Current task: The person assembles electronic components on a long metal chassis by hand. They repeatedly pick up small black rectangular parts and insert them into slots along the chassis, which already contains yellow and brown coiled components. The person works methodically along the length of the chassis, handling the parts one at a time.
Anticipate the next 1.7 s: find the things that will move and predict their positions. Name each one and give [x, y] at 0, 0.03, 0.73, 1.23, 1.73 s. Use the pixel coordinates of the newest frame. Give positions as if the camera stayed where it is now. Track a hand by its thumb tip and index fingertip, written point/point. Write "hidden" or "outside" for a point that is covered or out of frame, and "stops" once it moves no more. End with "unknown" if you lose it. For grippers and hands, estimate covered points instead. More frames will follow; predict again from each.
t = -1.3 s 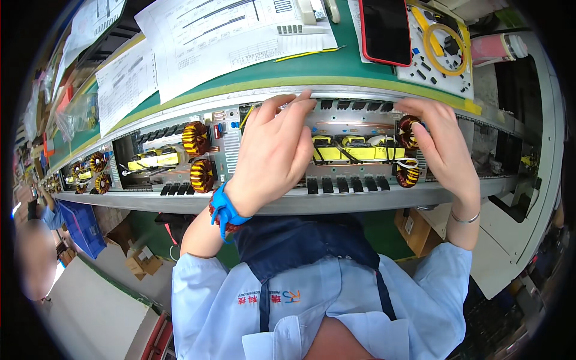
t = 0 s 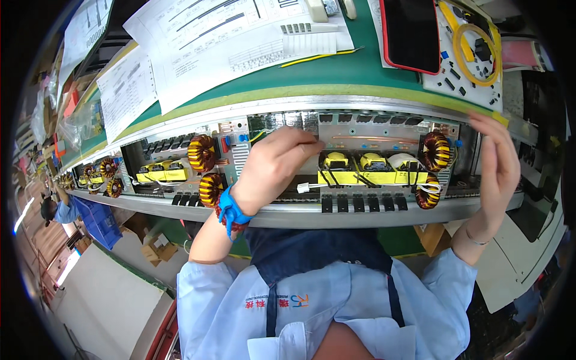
left hand: [308, 154]/[321, 144] [308, 153]/[318, 144] [318, 148]/[320, 143] [322, 147]/[323, 144] [326, 148]/[324, 146]
right hand: [481, 140]/[471, 124] [489, 137]/[478, 122] [499, 126]/[489, 113] [497, 126]/[488, 112] [496, 121]/[487, 110]

